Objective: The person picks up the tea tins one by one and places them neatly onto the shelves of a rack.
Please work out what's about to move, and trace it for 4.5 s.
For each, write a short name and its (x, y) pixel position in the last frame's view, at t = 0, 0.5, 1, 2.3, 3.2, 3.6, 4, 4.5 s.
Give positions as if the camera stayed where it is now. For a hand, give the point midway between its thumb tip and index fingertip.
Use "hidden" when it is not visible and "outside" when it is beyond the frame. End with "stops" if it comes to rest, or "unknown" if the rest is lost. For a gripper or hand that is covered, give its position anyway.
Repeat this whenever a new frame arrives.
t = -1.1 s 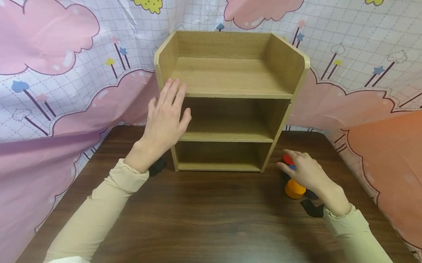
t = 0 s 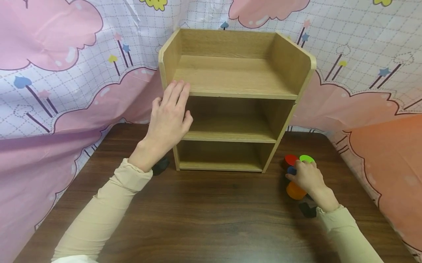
blue round tea tin: (291, 172) (290, 171) (291, 163) (285, 136) (254, 97) (241, 81) (223, 73) (210, 72)
right hand: (291, 173) (290, 171) (291, 161) (283, 135) (254, 96) (240, 78) (223, 69) (209, 68)

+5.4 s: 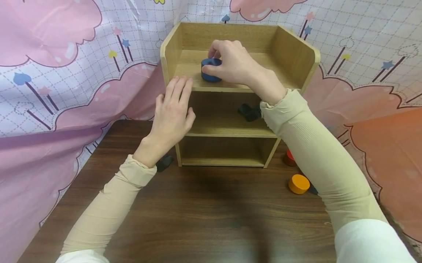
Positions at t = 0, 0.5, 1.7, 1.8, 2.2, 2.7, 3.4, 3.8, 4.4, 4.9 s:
right hand: (210, 65) (220, 63) (253, 95) (256, 98) (266, 111) (272, 124) (282, 139) (291, 141) (291, 148) (290, 153)

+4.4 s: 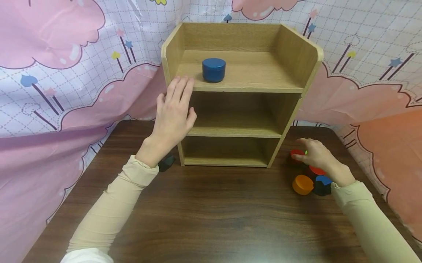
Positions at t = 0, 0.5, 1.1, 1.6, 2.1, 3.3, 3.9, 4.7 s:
red round tea tin: (296, 156) (298, 155) (297, 156) (296, 156) (300, 149) (303, 137) (298, 133) (293, 108)
right hand: (295, 148) (294, 153) (294, 154) (294, 154) (297, 148) (299, 136) (295, 131) (291, 108)

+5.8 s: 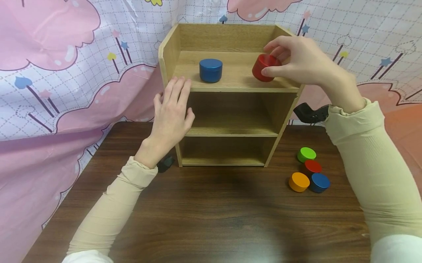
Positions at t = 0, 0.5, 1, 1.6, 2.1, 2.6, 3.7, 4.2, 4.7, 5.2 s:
red round tea tin: (266, 67) (258, 66) (256, 67) stops
right hand: (265, 64) (257, 61) (255, 61) (254, 61) (254, 62) (259, 57) (289, 101) (300, 123) (304, 138) (304, 146)

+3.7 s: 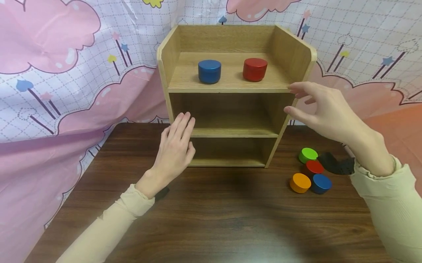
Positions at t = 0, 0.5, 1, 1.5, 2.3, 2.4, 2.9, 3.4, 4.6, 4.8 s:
lime green round tea tin: (308, 155) (308, 155) (308, 155) (308, 155) (304, 155) (305, 154) (305, 147) (301, 142) (288, 145) (282, 143)
left hand: (194, 130) (192, 138) stops
right hand: (288, 101) (300, 124) (305, 139) (305, 147) (304, 151) (304, 150) (303, 143) (300, 138) (283, 143) (278, 141)

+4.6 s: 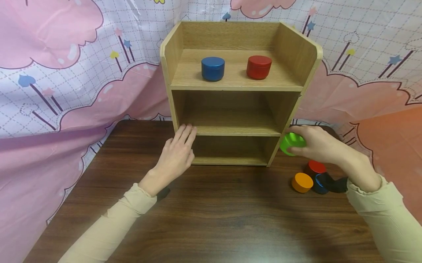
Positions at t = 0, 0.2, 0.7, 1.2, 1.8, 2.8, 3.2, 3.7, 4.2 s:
lime green round tea tin: (292, 144) (286, 142) (265, 131) (246, 123) (227, 119) (215, 121) stops
right hand: (287, 142) (281, 140) (262, 130) (244, 122) (225, 117) (213, 119) (213, 118) (219, 117) (237, 126)

